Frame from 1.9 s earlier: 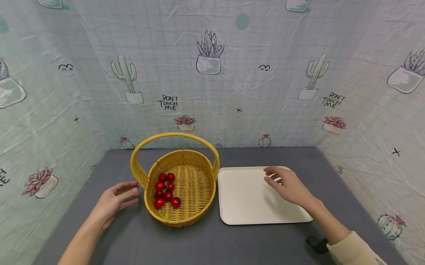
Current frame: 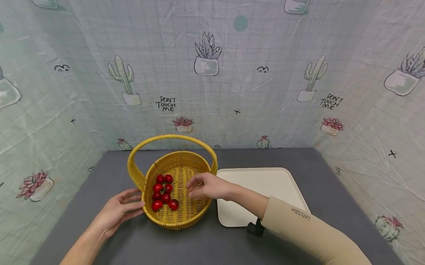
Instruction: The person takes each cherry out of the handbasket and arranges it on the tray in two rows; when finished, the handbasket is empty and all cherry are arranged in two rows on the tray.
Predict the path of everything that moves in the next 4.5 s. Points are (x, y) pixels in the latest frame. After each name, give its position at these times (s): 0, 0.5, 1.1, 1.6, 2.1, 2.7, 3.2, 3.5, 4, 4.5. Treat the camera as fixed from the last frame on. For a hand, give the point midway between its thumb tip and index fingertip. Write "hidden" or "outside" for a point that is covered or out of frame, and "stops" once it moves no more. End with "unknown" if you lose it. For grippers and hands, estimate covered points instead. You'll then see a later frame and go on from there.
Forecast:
red cherry with stem: (173, 205) (173, 205) (173, 205) (172, 205) (175, 201) (183, 201) (196, 202) (208, 199) (225, 188) (232, 178)
right hand: (186, 194) (177, 196) (171, 203) (169, 207) (173, 203) (180, 204) (193, 205) (205, 201) (224, 189) (231, 179)

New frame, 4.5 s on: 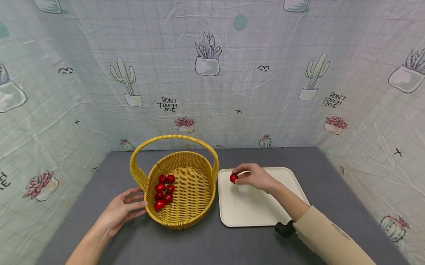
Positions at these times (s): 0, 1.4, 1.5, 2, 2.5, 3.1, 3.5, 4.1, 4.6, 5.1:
right hand: (232, 179) (232, 179) (232, 179) (231, 178) (233, 178) (233, 178) (225, 183) (207, 189) (194, 192) (182, 193)

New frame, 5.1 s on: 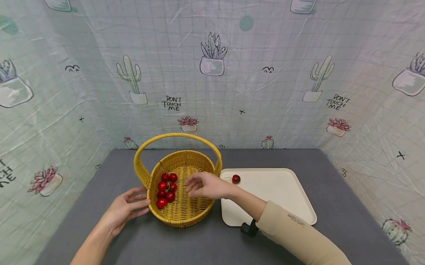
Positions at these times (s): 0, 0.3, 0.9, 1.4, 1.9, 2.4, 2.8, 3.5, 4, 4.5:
red cherry with stem: (170, 197) (170, 197) (170, 197) (170, 197) (172, 199) (173, 198) (176, 196) (191, 189) (225, 178) (244, 175)
right hand: (185, 192) (180, 193) (174, 196) (170, 198) (170, 201) (171, 200) (171, 198) (188, 191) (223, 179) (242, 176)

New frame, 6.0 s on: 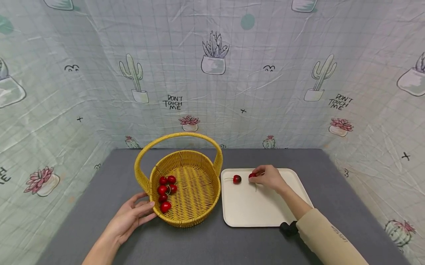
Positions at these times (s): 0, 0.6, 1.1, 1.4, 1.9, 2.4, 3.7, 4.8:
right hand: (250, 178) (252, 178) (249, 173) (239, 175) (220, 183) (204, 186) (173, 207) (163, 210)

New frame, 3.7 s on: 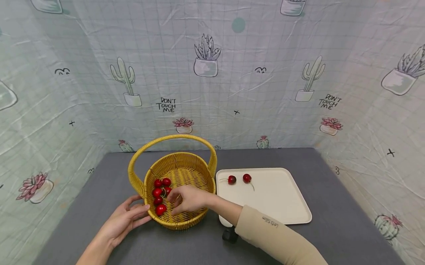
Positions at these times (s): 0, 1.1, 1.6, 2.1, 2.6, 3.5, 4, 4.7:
red cherry with stem: (161, 210) (161, 210) (163, 211) (165, 210) (166, 207) (178, 197) (190, 196) (214, 188)
right hand: (168, 209) (158, 212) (160, 212) (162, 212) (162, 210) (173, 199) (187, 198) (212, 189)

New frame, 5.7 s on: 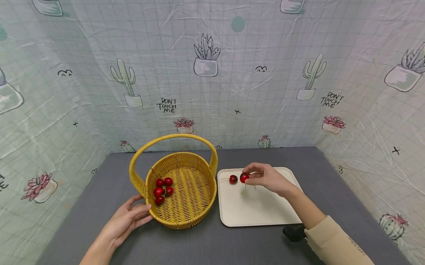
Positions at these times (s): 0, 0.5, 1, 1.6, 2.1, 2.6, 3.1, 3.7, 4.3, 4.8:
red cherry with stem: (244, 177) (258, 173) (264, 174) stops
right hand: (243, 179) (257, 173) (262, 174) (264, 176) (265, 176) (264, 175) (266, 173) (252, 168) (228, 176) (207, 185)

